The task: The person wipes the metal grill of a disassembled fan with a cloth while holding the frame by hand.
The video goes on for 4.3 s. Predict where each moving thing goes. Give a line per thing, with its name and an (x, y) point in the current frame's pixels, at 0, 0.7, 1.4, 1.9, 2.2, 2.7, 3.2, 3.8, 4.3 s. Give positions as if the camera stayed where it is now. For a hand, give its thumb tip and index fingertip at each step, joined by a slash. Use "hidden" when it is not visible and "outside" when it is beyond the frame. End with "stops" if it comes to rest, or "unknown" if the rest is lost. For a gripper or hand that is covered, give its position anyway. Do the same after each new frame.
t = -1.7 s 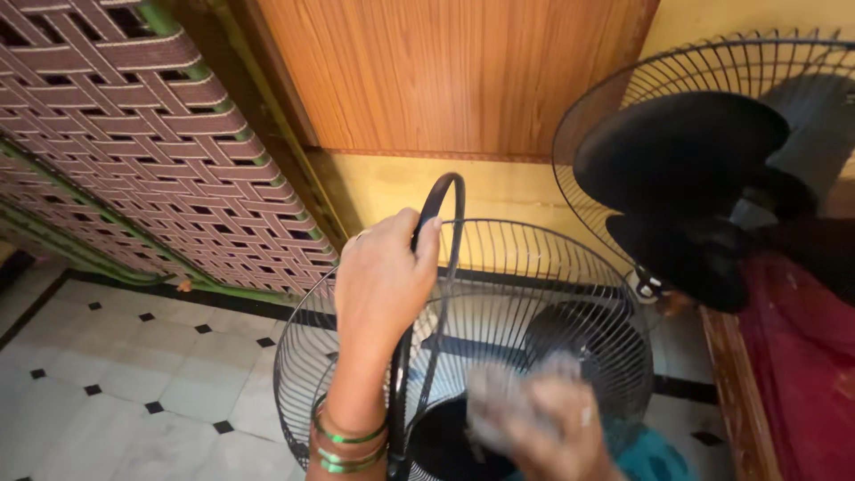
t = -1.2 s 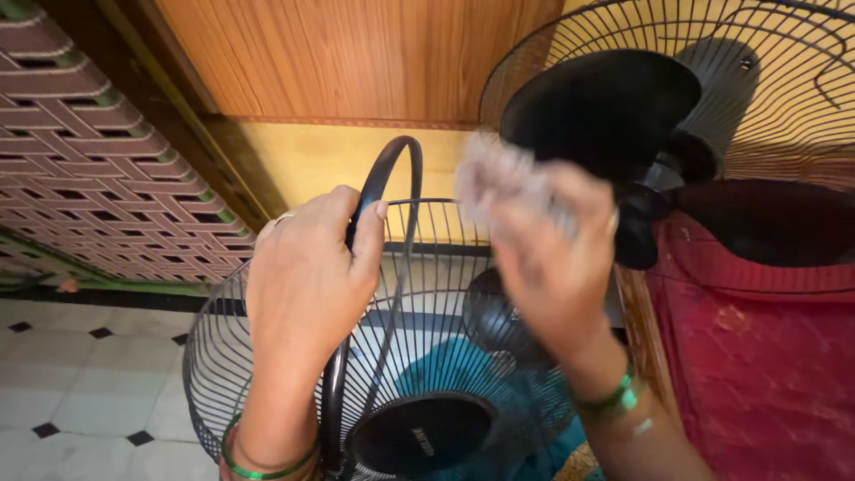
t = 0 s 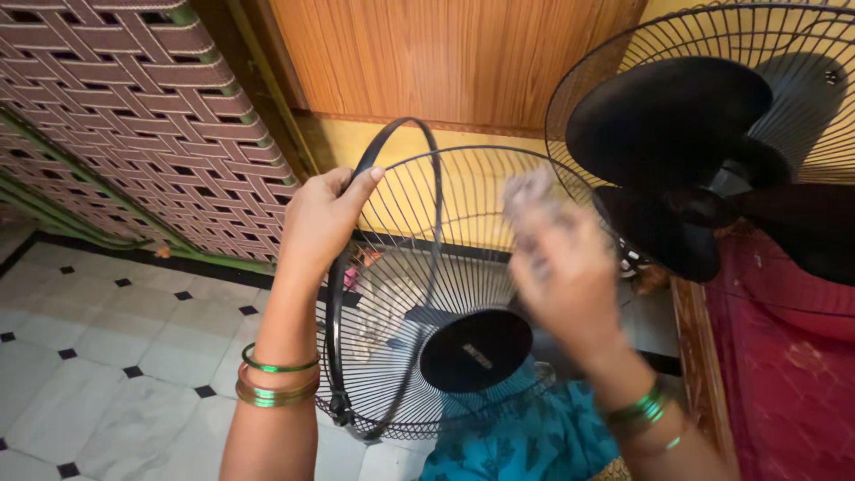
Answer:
crumpled grey cloth: (530, 203) (542, 139) (577, 163) (504, 314) (556, 155) (495, 342) (564, 162) (492, 301) (518, 244)
left hand: (380, 172)/(346, 210) (415, 167)/(394, 189) (395, 171)/(368, 202) (372, 164)/(349, 195) (390, 176)/(364, 202) (384, 172)/(363, 196) (408, 187)/(381, 210) (371, 162)/(353, 184) (371, 176)/(356, 192)
right hand: (521, 254)/(527, 207) (528, 148)/(535, 122) (580, 178)/(575, 156) (500, 334)/(507, 312) (556, 168)/(568, 117) (488, 373)/(495, 335) (569, 175)/(575, 135) (507, 320)/(500, 291) (518, 278)/(523, 233)

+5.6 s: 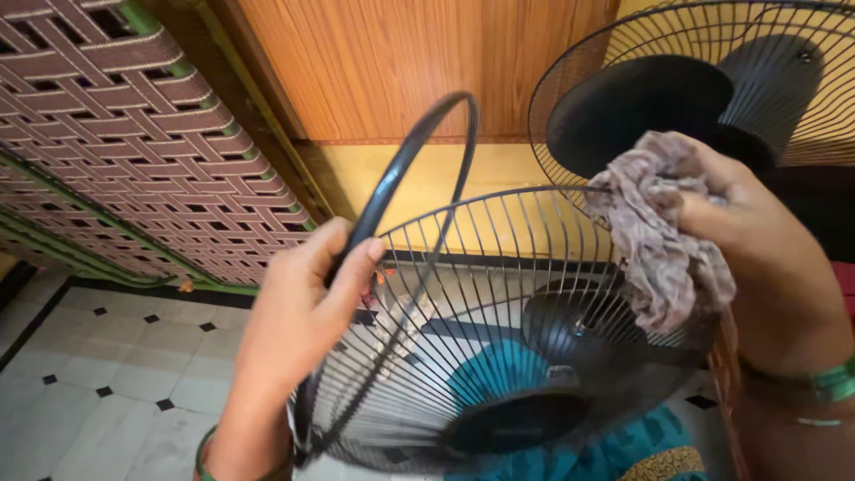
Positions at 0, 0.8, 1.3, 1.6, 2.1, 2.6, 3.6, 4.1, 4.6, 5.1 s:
black wire fan grill with rim ring: (501, 347) (505, 364) (496, 353) (495, 330) (478, 325) (495, 340) (510, 353) (489, 341) (487, 338) (457, 348)
crumpled grey cloth: (657, 227) (540, 237) (645, 241) (570, 204) (483, 350) (475, 184) (478, 187) (557, 225) (511, 192) (433, 252)
left hand: (377, 244)/(353, 273) (419, 241)/(407, 262) (397, 234)/(387, 247) (404, 194)/(381, 217) (374, 206)/(351, 229) (413, 212)/(395, 227) (422, 242)/(405, 251) (378, 239)/(371, 259) (373, 242)/(365, 242) (399, 206)/(386, 218)
right hand: (657, 199)/(630, 174) (528, 231)/(507, 207) (653, 223)/(631, 208) (587, 225)/(566, 203) (478, 365)/(470, 345) (465, 210)/(465, 186) (488, 208)/(489, 189) (571, 266)/(569, 245) (525, 235)/(521, 223) (447, 300)/(448, 280)

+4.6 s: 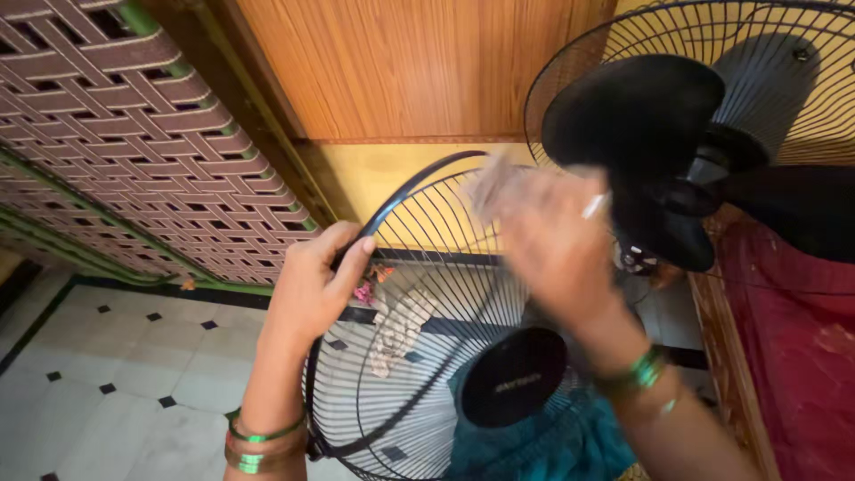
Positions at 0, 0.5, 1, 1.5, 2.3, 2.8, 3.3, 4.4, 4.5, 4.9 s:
black wire fan grill with rim ring: (478, 334) (448, 344) (468, 348) (450, 344) (445, 340) (469, 348) (455, 335) (479, 342) (480, 342) (467, 338)
crumpled grey cloth: (497, 190) (422, 251) (480, 245) (483, 355) (490, 350) (532, 198) (501, 342) (526, 268) (537, 197) (516, 274)
left hand: (363, 243)/(356, 243) (387, 206)/(375, 219) (433, 195)/(416, 212) (414, 195)/(397, 213) (400, 192)/(382, 212) (445, 196)/(423, 214) (421, 188)/(403, 208) (454, 189)/(434, 207) (463, 192)/(440, 206) (441, 189)/(421, 207)
right hand: (512, 231)/(507, 219) (437, 297)/(437, 277) (490, 266)/(476, 248) (492, 376)/(484, 353) (483, 379)/(487, 356) (528, 197)/(531, 185) (501, 364)/(497, 348) (524, 278)/(525, 269) (542, 211)/(543, 197) (520, 309)/(515, 278)

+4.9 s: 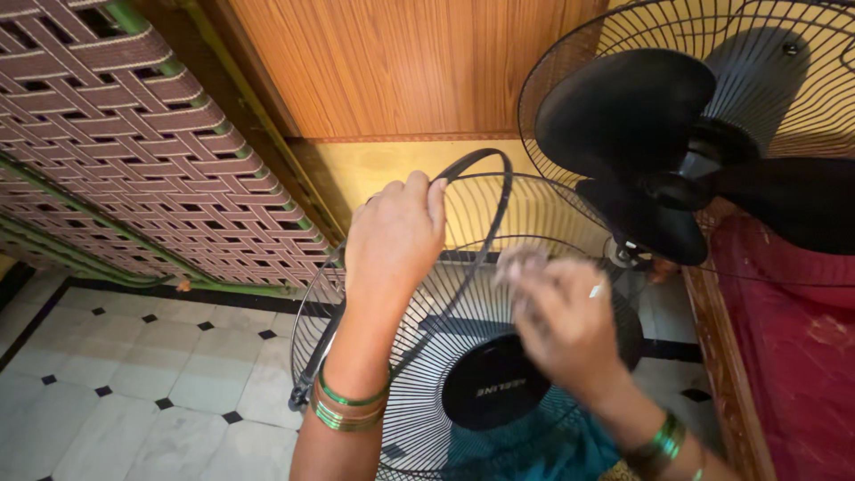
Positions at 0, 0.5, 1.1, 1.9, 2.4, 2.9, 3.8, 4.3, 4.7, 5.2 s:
black wire fan grill with rim ring: (470, 331) (479, 335) (451, 329) (456, 335) (482, 348) (467, 333) (453, 328) (466, 341) (456, 333) (473, 344)
crumpled grey cloth: (518, 267) (538, 197) (489, 358) (500, 323) (513, 195) (504, 350) (490, 374) (536, 194) (520, 275) (579, 209)
left hand: (442, 183)/(421, 202) (450, 187)/(427, 204) (399, 188)/(385, 208) (417, 189)/(399, 208) (462, 198)/(438, 215) (438, 185)/(417, 202) (396, 189)/(380, 207) (413, 203)/(397, 219) (407, 192)/(393, 210) (425, 209)/(408, 222)
right hand: (523, 301)/(517, 271) (548, 215)/(542, 198) (493, 378)/(487, 362) (505, 350)/(495, 329) (516, 206)/(516, 197) (511, 375)/(503, 359) (491, 394)/(484, 377) (538, 192)/(532, 172) (519, 311)/(512, 280) (574, 200)/(567, 180)

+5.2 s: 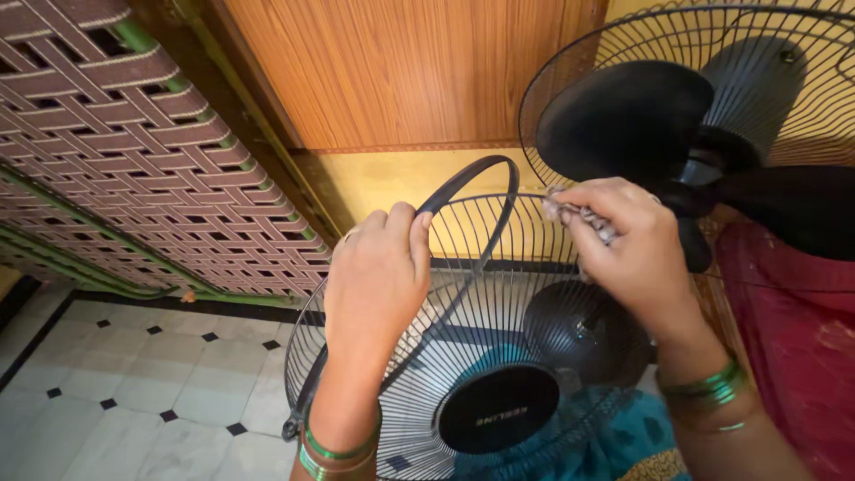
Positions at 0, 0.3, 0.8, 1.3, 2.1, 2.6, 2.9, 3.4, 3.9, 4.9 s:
black wire fan grill with rim ring: (473, 354) (481, 356) (505, 366) (445, 348) (480, 346) (494, 346) (446, 334) (453, 321) (450, 325) (461, 328)
crumpled grey cloth: (580, 218) (557, 205) (584, 205) (622, 383) (562, 179) (592, 217) (636, 351) (664, 295) (535, 295) (528, 331)
left hand: (425, 217)/(408, 230) (427, 211)/(412, 225) (463, 225)/(443, 238) (299, 236)/(305, 250) (421, 211)/(396, 228) (422, 217)/(400, 232) (325, 213)/(313, 245) (376, 184)/(361, 204) (404, 186)/(381, 212) (423, 183)/(399, 206)
right hand: (575, 209)/(567, 190) (529, 202)/(518, 190) (552, 221)/(540, 210) (614, 376)/(593, 351) (536, 188)/(533, 153) (570, 239)/(533, 215) (626, 350)/(607, 339) (681, 295)/(699, 260) (503, 341)/(501, 294) (502, 365)/(485, 338)

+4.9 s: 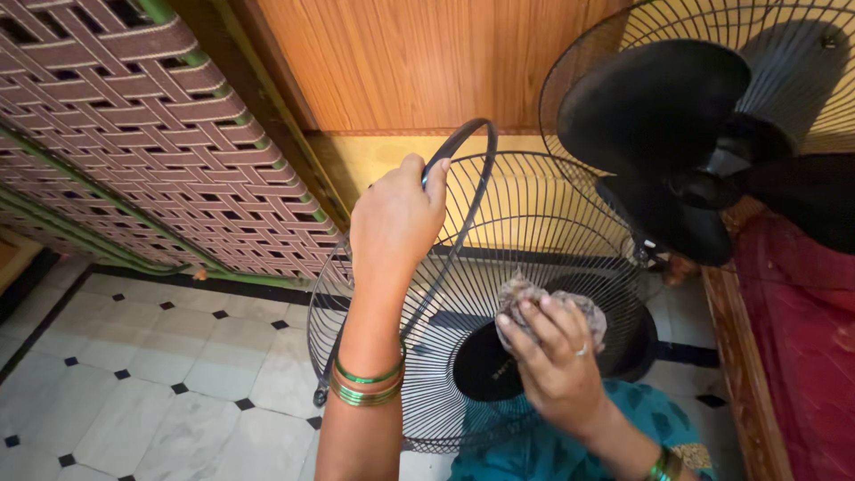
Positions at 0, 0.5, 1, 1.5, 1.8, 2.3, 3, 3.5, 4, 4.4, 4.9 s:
black wire fan grill with rim ring: (478, 307) (497, 316) (486, 305) (501, 317) (508, 319) (528, 322) (548, 339) (507, 343) (453, 312) (461, 304) (460, 307)
crumpled grey cloth: (545, 313) (550, 185) (548, 316) (530, 185) (554, 187) (630, 201) (626, 202) (612, 324) (611, 374) (661, 211) (507, 294)
left hand: (443, 162)/(418, 186) (477, 175)/(446, 195) (453, 159)/(429, 184) (489, 179)/(456, 198) (508, 179)/(476, 195) (528, 185)/(492, 197) (444, 210)/(421, 217) (373, 208)/(350, 234) (326, 199)/(322, 224) (363, 182)/(351, 195) (393, 171)/(373, 200)
right hand: (518, 346)/(503, 318) (542, 195)/(535, 148) (522, 345)/(509, 314) (529, 190)/(517, 162) (571, 206)/(547, 186) (641, 209)/(611, 192) (651, 177)/(613, 162) (627, 329)/(579, 309) (616, 387)/(589, 368) (707, 270)/(725, 168) (477, 325)/(468, 286)

